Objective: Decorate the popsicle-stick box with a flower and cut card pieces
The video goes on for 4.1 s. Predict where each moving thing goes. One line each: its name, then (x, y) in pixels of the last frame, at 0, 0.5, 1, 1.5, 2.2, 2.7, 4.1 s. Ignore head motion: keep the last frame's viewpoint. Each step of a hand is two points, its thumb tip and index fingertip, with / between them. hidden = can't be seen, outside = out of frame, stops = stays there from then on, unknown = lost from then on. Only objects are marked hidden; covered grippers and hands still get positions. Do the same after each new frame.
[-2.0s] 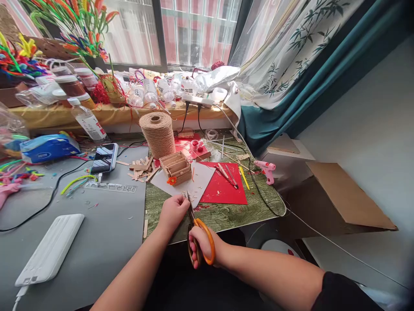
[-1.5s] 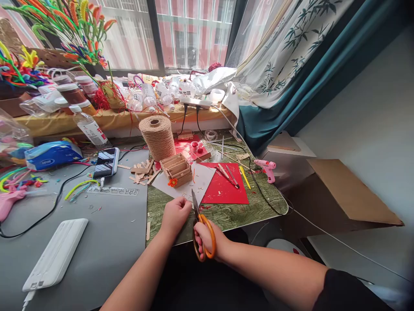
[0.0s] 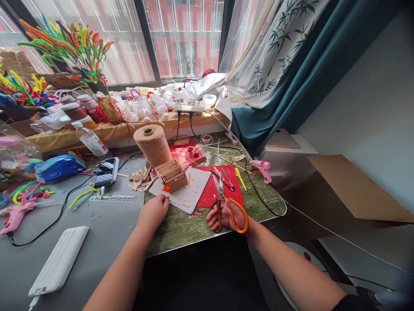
orange-handled scissors: (224, 203) (229, 201) (232, 199) (232, 197) (238, 196) (212, 233) (202, 234)
thin wooden stick piece: (166, 196) hidden hidden hidden (196, 191) (189, 204) (187, 210)
left hand: (168, 198)/(166, 207) (195, 185)/(197, 186) (189, 187)/(192, 186) (193, 188)/(192, 190) (200, 194)/(198, 194) (190, 206)/(185, 204) (188, 208)/(188, 213)
right hand: (227, 198)/(217, 212) (232, 196)/(223, 209) (232, 195)/(224, 207) (234, 196)/(224, 206) (239, 193)/(231, 201) (208, 231)/(205, 246) (191, 242)/(202, 244)

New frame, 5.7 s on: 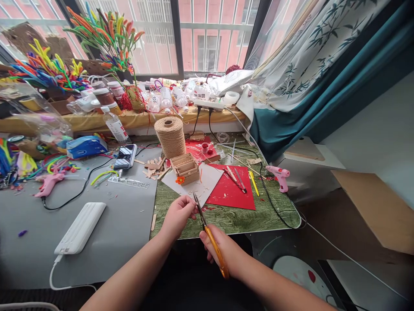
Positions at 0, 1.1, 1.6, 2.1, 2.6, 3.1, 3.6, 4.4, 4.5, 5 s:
orange-handled scissors: (208, 230) (213, 210) (213, 208) (212, 207) (235, 207) (235, 193) stops
left hand: (198, 202)/(194, 208) (223, 219)/(214, 206) (217, 208)/(223, 214) (217, 207)/(223, 209) (195, 211)/(196, 207) (185, 198)/(185, 195) (183, 197)/(184, 192) (182, 200)/(184, 195) (183, 201)/(184, 196) (181, 202)/(184, 199)
right hand: (198, 236)/(205, 242) (200, 216)/(205, 224) (203, 218)/(207, 223) (199, 209)/(207, 216) (225, 213)/(234, 217) (239, 200)/(240, 194) (241, 200)/(241, 193) (234, 206)/(229, 199) (234, 206)/(228, 199) (218, 207)/(214, 202)

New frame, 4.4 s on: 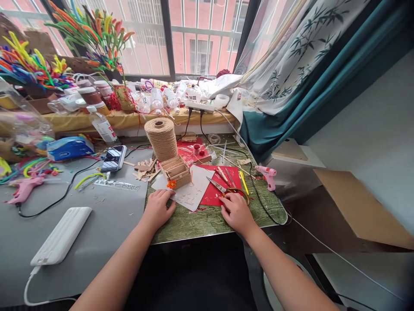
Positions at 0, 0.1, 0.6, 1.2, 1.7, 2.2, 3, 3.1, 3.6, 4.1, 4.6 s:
orange-handled scissors: (226, 191) (226, 191) (226, 191) (226, 191) (226, 191) (223, 193) (216, 224) (212, 232) (207, 218) (201, 224) (203, 223)
thin wooden stick piece: hidden hidden hidden hidden (187, 222) (176, 202) (176, 202) (178, 200) (183, 195) (188, 205) (189, 205)
left hand: (173, 201)/(175, 196) (173, 202)/(175, 197) (172, 203)/(175, 200) (174, 205)/(176, 203) (184, 225)/(184, 229) (173, 203)/(172, 211) (173, 203)/(173, 210) (175, 201)/(174, 208) (180, 196)/(179, 203) (186, 206)/(182, 212) (186, 205)/(185, 214)
right hand: (224, 205)/(219, 199) (224, 205)/(219, 199) (209, 207)/(205, 202) (191, 207)/(189, 209) (190, 223)/(190, 226) (231, 203)/(228, 194) (208, 238)/(209, 234) (202, 246)/(204, 242) (207, 216)/(199, 231) (195, 221)/(200, 236) (194, 224)/(199, 235)

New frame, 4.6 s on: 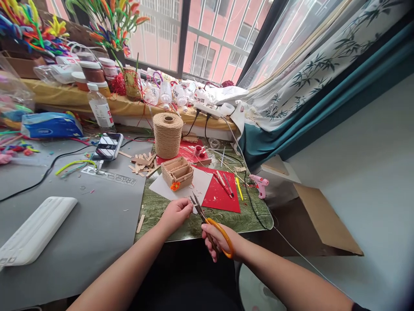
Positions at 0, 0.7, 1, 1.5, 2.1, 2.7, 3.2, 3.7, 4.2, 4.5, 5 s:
orange-handled scissors: (208, 224) (207, 222) (206, 219) (208, 218) (208, 226) (207, 224) (208, 220) (207, 221) (206, 219) (207, 213) (208, 219)
right hand: (201, 224)/(203, 236) (203, 235)/(204, 235) (201, 231)/(203, 233) (206, 232)/(208, 240) (199, 232)/(201, 246) (198, 220)/(204, 237) (201, 218)/(204, 234) (200, 224)/(204, 235) (201, 228)/(205, 232) (203, 220)/(208, 227) (200, 221)/(205, 233)

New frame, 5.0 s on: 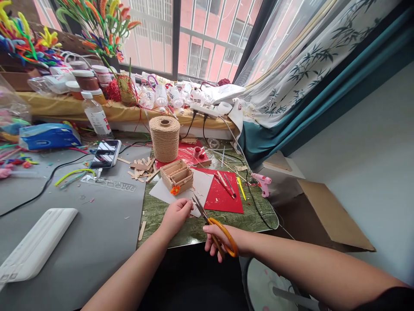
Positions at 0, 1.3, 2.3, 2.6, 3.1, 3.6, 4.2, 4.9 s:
orange-handled scissors: (210, 223) (209, 222) (207, 221) (208, 219) (222, 201) (228, 198) stops
left hand: (193, 201)/(192, 210) (195, 204)/(194, 213) (194, 203)/(192, 214) (194, 203)/(191, 213) (195, 204)/(193, 212) (199, 207)/(197, 213) (190, 210)/(186, 217) (138, 203)/(137, 200)
right hand: (202, 226)/(207, 238) (202, 228)/(207, 237) (204, 235)/(207, 239) (204, 231)/(208, 239) (225, 210)/(231, 210) (228, 204)/(231, 200) (233, 203)/(232, 198) (232, 208)/(231, 206)

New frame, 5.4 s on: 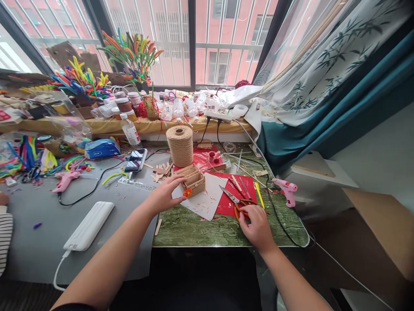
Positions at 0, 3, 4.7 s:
popsicle-stick box with orange flower: (191, 181) (181, 182) (182, 181)
pink hot glue gun: (287, 189) (291, 187) (306, 191)
left hand: (185, 196)/(188, 179) (178, 189)/(176, 181) (178, 189)/(175, 186)
right hand: (243, 214)/(241, 211) (292, 196)/(294, 192) (297, 193)/(296, 196)

